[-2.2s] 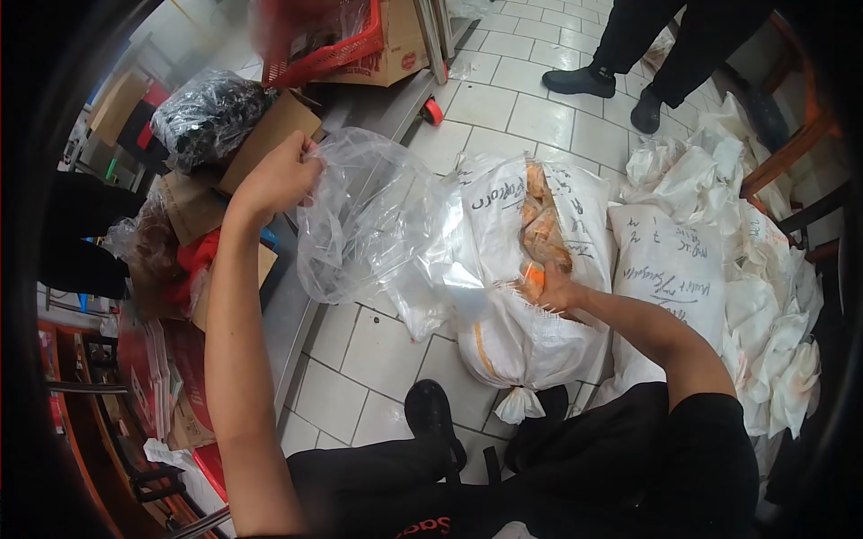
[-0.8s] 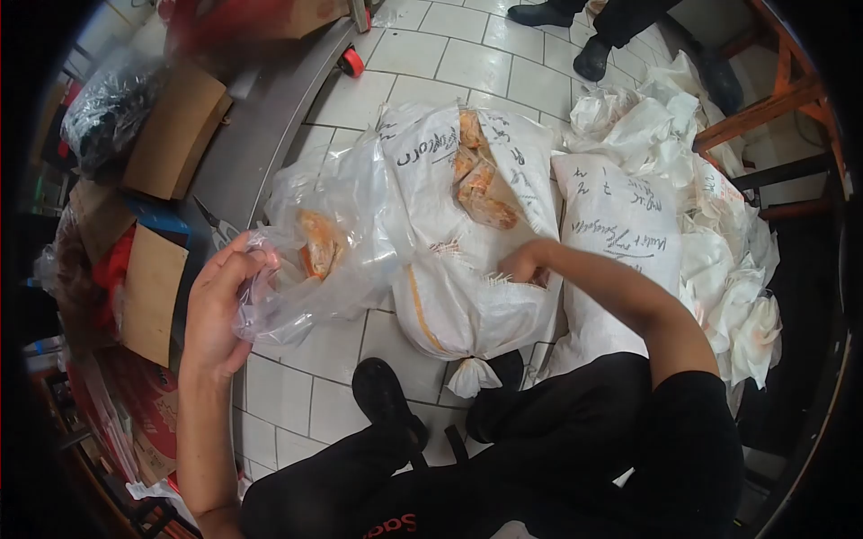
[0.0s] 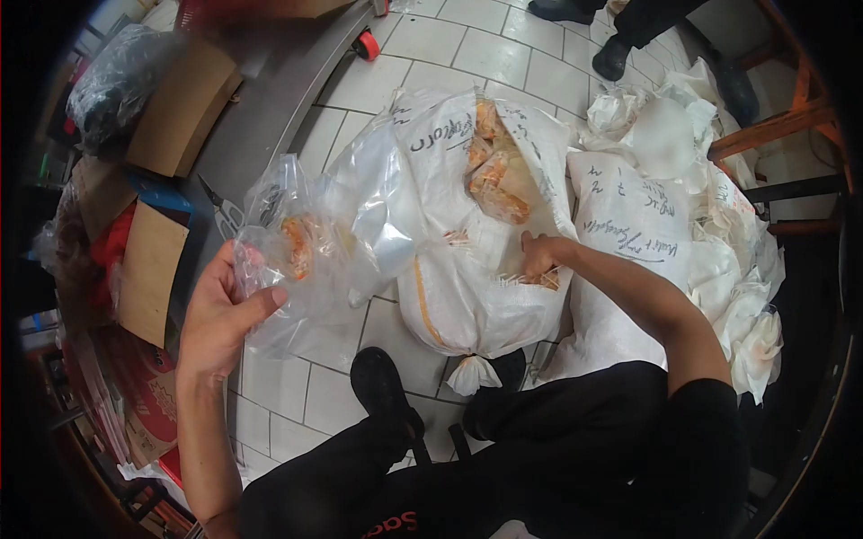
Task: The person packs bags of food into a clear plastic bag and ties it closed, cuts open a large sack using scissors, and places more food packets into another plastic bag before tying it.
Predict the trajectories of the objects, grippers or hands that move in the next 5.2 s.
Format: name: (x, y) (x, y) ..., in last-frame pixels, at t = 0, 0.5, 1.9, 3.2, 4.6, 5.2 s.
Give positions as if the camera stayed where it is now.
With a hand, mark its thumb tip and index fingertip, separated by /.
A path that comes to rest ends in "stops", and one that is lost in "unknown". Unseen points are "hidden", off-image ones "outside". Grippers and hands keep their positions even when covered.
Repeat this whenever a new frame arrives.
clear plastic bag: (294, 256) (267, 280) (286, 286) (263, 320) (276, 310) (278, 308)
white sack marked Popcorn: (475, 236) (475, 236) (475, 236) (475, 236) (457, 228) (436, 238)
orange food packet: (302, 247) (276, 257) (276, 255) (257, 278) hidden hidden
orange food packet: (542, 274) (387, 128) (300, 311) (281, 334) stops
orange food packet: (499, 191) hidden (506, 192) (490, 182) (286, 261) (285, 261)
left hand: (275, 276)/(273, 246) (227, 359)/(227, 316) (247, 338)/(239, 313) (215, 373)/(199, 349) (226, 359)/(231, 343) (231, 356)/(231, 342)
right hand: (521, 287)/(533, 264) (406, 174)/(420, 49) (496, 209)/(506, 154) (489, 205)/(501, 195) (476, 274)/(481, 278) (501, 300)/(500, 298)

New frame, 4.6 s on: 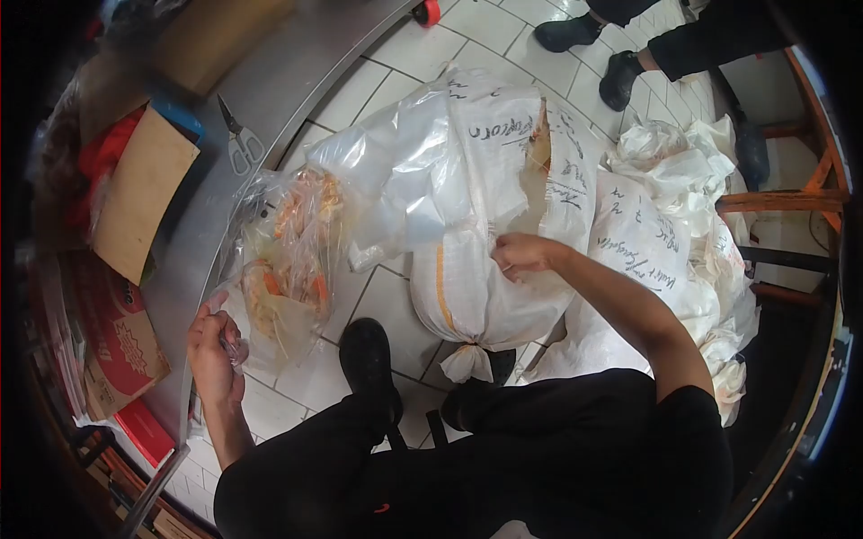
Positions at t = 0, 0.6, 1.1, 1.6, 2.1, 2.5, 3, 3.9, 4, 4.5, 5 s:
clear plastic bag: (286, 263) (288, 261) (277, 268) (269, 301) (238, 285) (315, 264) (358, 234) (335, 253) (339, 258) (312, 289) (306, 316)
white sack marked Popcorn: (499, 216) (507, 196) stops
orange food packet: hidden hidden (542, 167) (272, 279) (240, 260) (327, 249) (391, 226) (367, 243) (372, 249) (347, 283) hidden
orange food packet: hidden hidden hidden hidden hidden hidden (553, 144) (553, 144) (550, 145) (545, 241) (229, 232)
left hand: (218, 312)/(225, 292) (225, 308)/(225, 291) (202, 319)/(203, 302) (205, 409)/(177, 326) (114, 410)/(107, 332) (191, 291)/(193, 227) (215, 292)/(226, 238) (220, 281)/(213, 208) (226, 282)/(216, 209) (191, 298)/(189, 228) (116, 285)/(161, 217)
right hand: (492, 264)/(495, 269) (509, 295)/(506, 292) (564, 181)/(584, 127) (263, 253)/(277, 215) (379, 192)/(332, 131) (533, 195)/(517, 187) (557, 160)/(576, 125) (553, 167)/(582, 131) (557, 180)/(576, 143) (549, 233)/(554, 223) (337, 320)/(307, 305)

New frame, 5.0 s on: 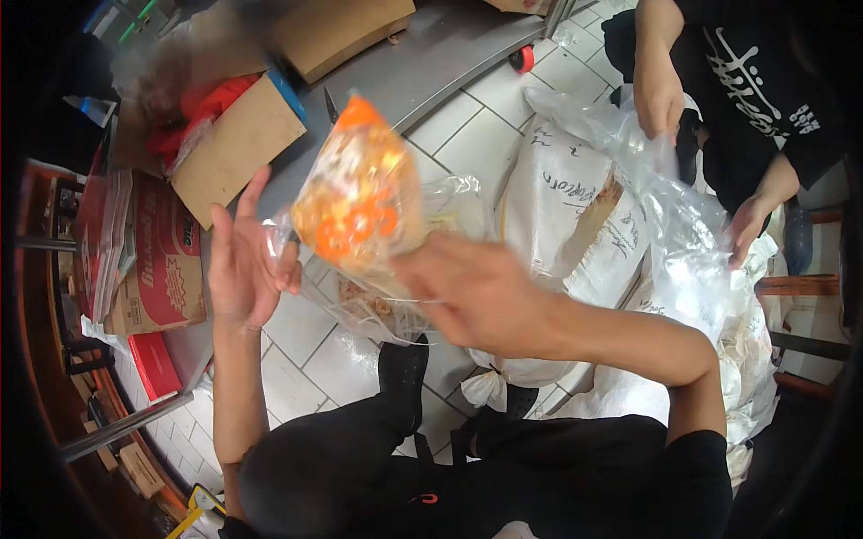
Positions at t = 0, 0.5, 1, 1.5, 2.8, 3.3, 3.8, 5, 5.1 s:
clear plastic bag: (391, 290) (386, 285) (447, 310) (520, 250) (473, 238) (488, 240) (513, 249) (457, 253) (456, 251)
orange food packet: (356, 195) (380, 296) (409, 304) hidden hidden hidden hidden hidden hidden
left hand: (222, 204)/(278, 168) (327, 273)/(310, 198) (383, 187)/(344, 83) (446, 238)/(492, 160) (460, 274)/(455, 289) (468, 268)/(467, 279) (453, 318)/(435, 296) (416, 301)/(416, 297) (420, 306)/(413, 295)
right hand: (426, 294)/(408, 273) (427, 306)/(407, 249) (401, 457)/(417, 439) (442, 350)/(452, 340) (497, 286)/(500, 272) (491, 280)/(504, 268) (509, 336)/(543, 328) (430, 295)/(433, 293) (427, 290)/(431, 286)

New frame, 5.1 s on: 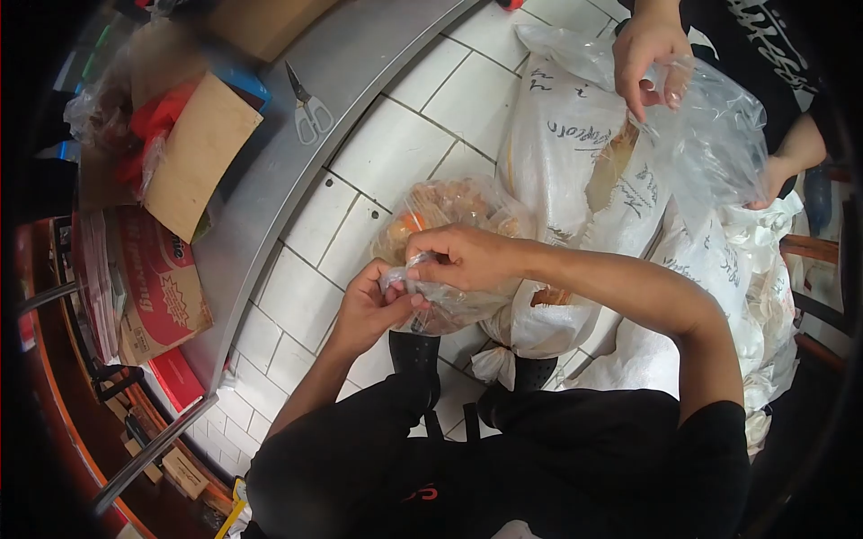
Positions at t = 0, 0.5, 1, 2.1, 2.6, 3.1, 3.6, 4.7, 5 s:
clear plastic bag: (448, 229) (456, 229) (455, 245) (451, 237) (452, 243) (458, 240) (472, 229) (692, 366) (756, 391)
left hand: (413, 296)/(404, 285) (422, 314)/(412, 294) (433, 275)/(424, 259) (433, 294)/(438, 290) (395, 296)/(383, 275) (428, 360)/(408, 333) (441, 331)/(417, 291) unknown
right hand: (418, 280)/(422, 273) (433, 297)/(437, 289) (435, 233)/(437, 238) (460, 296)/(460, 288) (473, 284)/(473, 267) (463, 301)/(453, 282) (456, 302)/(464, 283) (672, 426)/(667, 400) (736, 445)/(749, 413)

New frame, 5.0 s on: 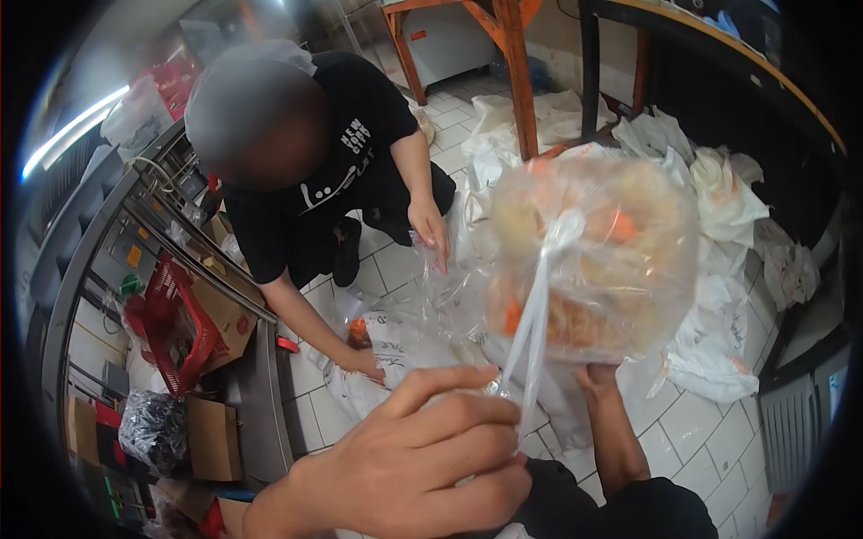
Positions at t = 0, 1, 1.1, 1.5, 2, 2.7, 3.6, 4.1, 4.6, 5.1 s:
clear plastic bag: (591, 263) (454, 134) stops
white sack marked Popcorn: (398, 350) (398, 350) (398, 350) (398, 392) (398, 397) (380, 394) stops
white sack marked Kulit: (593, 384) (593, 384) (593, 384) (446, 324) (466, 358) (469, 348) (545, 333) (528, 334) (544, 350) (544, 350)
gray-handled scissors: (272, 486) (272, 486) (272, 486) (272, 486) (272, 486) hidden (377, 413) (556, 412) (684, 444) (671, 446)
left hand: (501, 458)/(506, 469) (356, 423)/(353, 393) (357, 430)/(356, 417) (385, 426)/(376, 423) (331, 414)/(330, 415) (297, 478)/(273, 480) (349, 419)/(359, 415) (543, 411)/(550, 406) (662, 448)/(667, 419) (614, 472)/(613, 460)
right hand: (606, 321)/(575, 304) (494, 201)/(499, 202) (499, 209)/(503, 210) (501, 332)/(510, 295) (509, 346)/(533, 322) (523, 367)/(528, 335) (640, 361)/(656, 372) (602, 430)/(606, 433) (675, 469)/(674, 432) (660, 476)/(660, 446)

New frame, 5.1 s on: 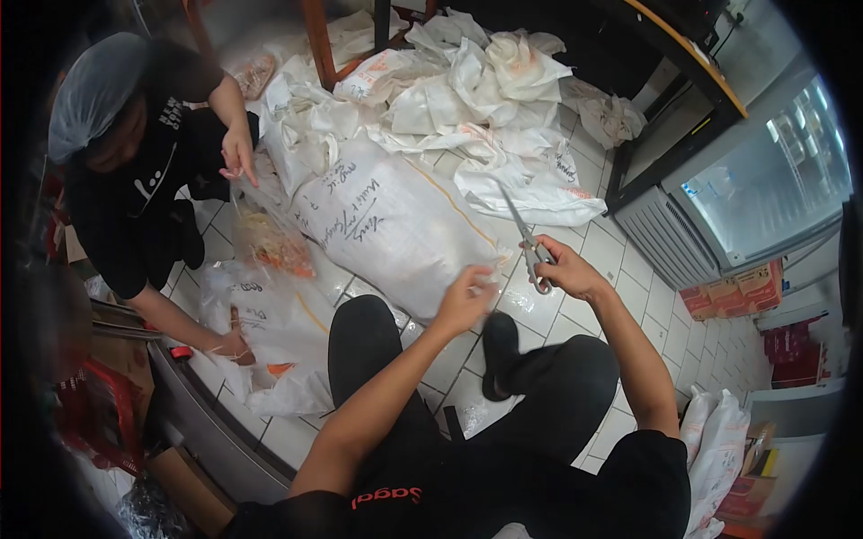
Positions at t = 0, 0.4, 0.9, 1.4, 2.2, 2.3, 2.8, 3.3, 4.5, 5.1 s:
white sack marked Kulit: (398, 229) (406, 229) (437, 225) (455, 222) (454, 222) (457, 221) (461, 212) (468, 214) (465, 220) (441, 230)
gray-handled scissors: (529, 244) (516, 286) (522, 327) (524, 311) (532, 251) (517, 255) (508, 255) (517, 262) (495, 285) (504, 292)
left hand: (496, 287)/(491, 281) (459, 292)/(441, 302) (473, 296)/(469, 291) (478, 289)/(477, 283) (494, 250)/(491, 249) (496, 248)/(493, 248) (500, 243)/(499, 241) (503, 273)/(507, 268) (486, 265)/(497, 268) (455, 300)/(458, 297)
right hand: (536, 272)/(521, 251) (516, 298)/(505, 289) (525, 350)/(510, 322) (533, 334)/(516, 311) (557, 268)/(536, 246) (540, 270)/(518, 248) (530, 260)/(509, 255) (546, 274)/(520, 259) (516, 288)/(498, 282) (518, 293)/(511, 290)

